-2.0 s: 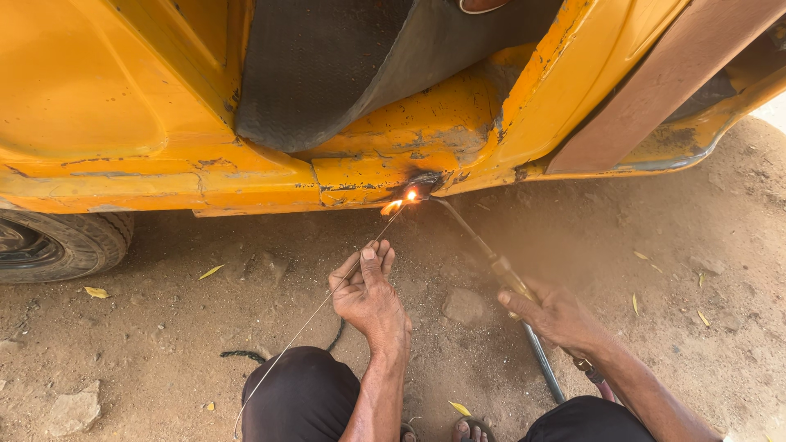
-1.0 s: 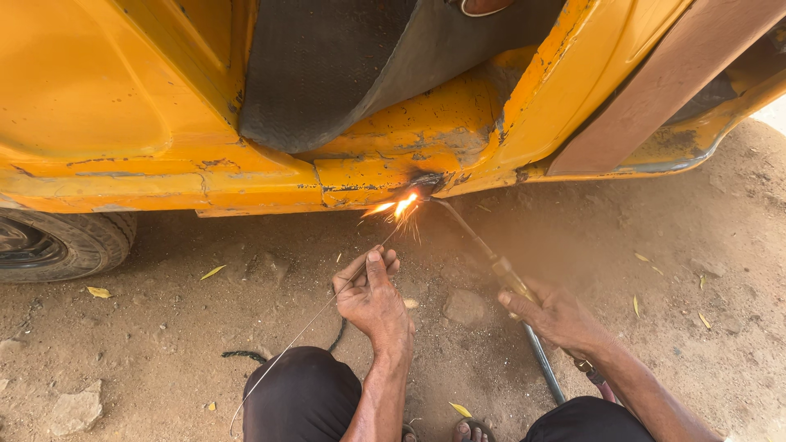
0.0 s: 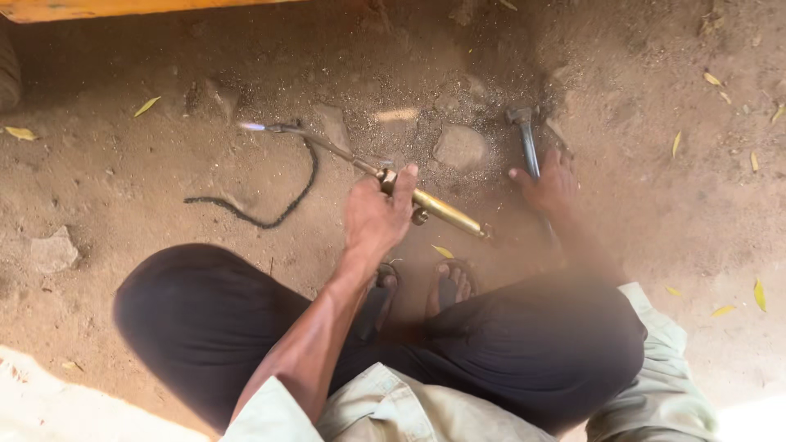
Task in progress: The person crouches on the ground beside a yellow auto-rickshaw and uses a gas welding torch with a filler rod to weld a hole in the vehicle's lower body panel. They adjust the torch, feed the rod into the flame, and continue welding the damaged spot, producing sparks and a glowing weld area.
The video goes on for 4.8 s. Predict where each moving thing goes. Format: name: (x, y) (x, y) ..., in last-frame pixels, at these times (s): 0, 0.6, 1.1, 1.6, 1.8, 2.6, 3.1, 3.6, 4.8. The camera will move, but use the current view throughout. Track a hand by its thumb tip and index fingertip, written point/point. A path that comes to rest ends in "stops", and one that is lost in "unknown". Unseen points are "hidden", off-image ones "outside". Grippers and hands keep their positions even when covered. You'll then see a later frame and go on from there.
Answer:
brass gas welding torch: (388, 180) (376, 221) (372, 217) (377, 203) (383, 196) (499, 154) (475, 111) (474, 109) (476, 101)
thin metal filler rod: hidden (350, 225) (337, 229) (341, 208) (333, 201) (284, 157) (220, 99) (333, 158) (353, 167)
steel-handled hammer: (533, 166) (506, 128) (447, 44) (464, 92) (468, 105) (510, 132) (546, 154) stops
left hand: (412, 175)/(409, 204) (402, 208)/(394, 237) (396, 203)/(394, 232) (399, 189)/(394, 219) (406, 186)/(400, 218) (447, 181)/(420, 157) (312, 65)/(276, 60) (359, 102)/(351, 100) (372, 108)/(369, 112)
right hand: (504, 169)/(537, 150) (494, 131)/(506, 129) (424, 58)/(425, 20) unknown

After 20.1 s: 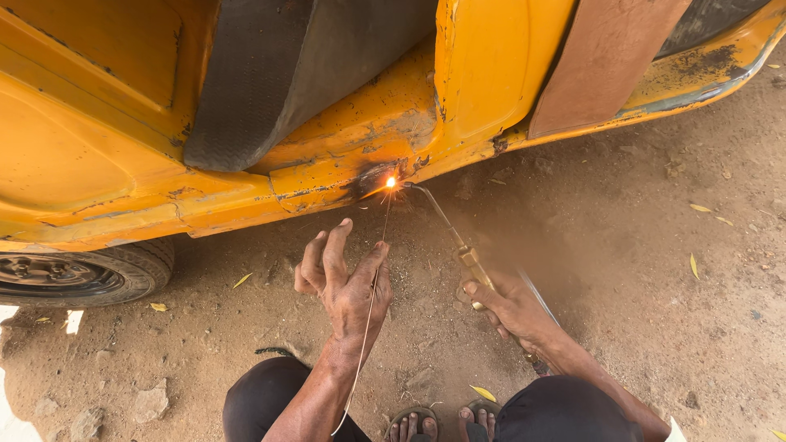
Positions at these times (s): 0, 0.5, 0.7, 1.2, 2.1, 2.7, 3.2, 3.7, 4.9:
brass gas welding torch: (468, 257) (467, 256) (468, 256) (467, 255) (463, 282) (443, 287) stops
thin metal filler rod: (370, 313) (368, 313) (369, 312) (368, 311) (334, 246) (308, 276) stops
left hand: (384, 252)/(385, 251) (381, 255)/(384, 250) (382, 255)/(385, 251) (380, 256)/(384, 250) (347, 243)/(341, 238) (319, 269)/(313, 264) (320, 267)/(315, 263) stops
right hand: (471, 286)/(464, 289) (470, 286)/(463, 291) (471, 285)/(465, 289) (470, 285)/(463, 290) (460, 295)/(439, 307) (439, 299)/(420, 309) (442, 299)/(423, 310) stops

